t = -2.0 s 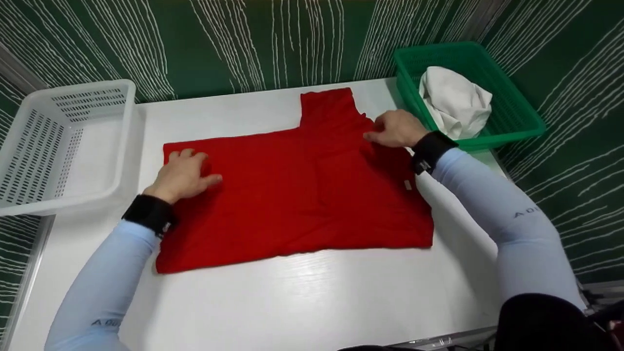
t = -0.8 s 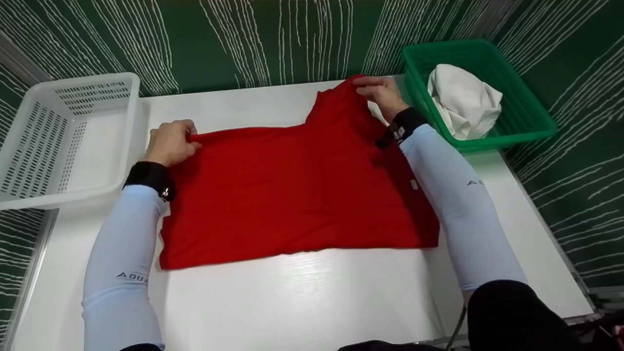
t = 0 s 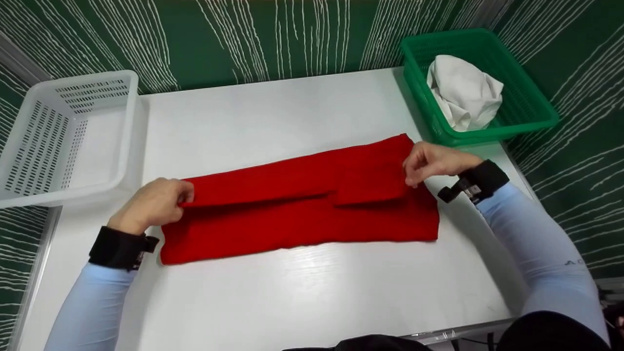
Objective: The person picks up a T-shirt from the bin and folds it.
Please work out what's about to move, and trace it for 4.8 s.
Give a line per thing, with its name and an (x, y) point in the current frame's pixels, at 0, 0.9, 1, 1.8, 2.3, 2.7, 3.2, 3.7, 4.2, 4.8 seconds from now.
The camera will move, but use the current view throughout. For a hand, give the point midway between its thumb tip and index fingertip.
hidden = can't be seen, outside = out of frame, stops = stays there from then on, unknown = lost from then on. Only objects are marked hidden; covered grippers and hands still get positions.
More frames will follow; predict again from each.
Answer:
red T-shirt: (302, 202) (302, 201) (302, 202) (302, 201) (303, 201) (301, 199) (301, 198) (301, 198) (302, 197) (295, 186)
left hand: (192, 206) (197, 224) (203, 221) (214, 194) (203, 179) (210, 173) (287, 196) (240, 211) (242, 217) (270, 232)
right hand: (421, 179) (377, 221) (380, 203) (399, 205) (415, 133) (421, 129) (347, 178) (377, 177) (375, 212) (359, 159)

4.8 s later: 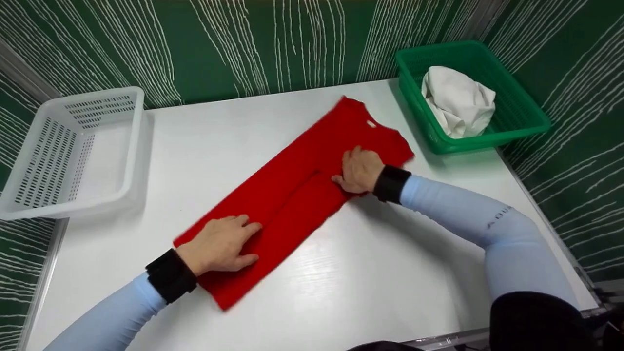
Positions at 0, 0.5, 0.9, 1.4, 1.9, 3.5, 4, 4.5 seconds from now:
red T-shirt: (295, 195) (299, 193) (309, 191) (305, 190) (304, 188) (299, 162) stops
left hand: (271, 240) (319, 250) (349, 244) (354, 234) (302, 287) (285, 156) (275, 158) (302, 207)
right hand: (358, 167) (331, 144) (307, 155) (298, 150) (338, 224) (332, 147) (335, 150) (331, 204)

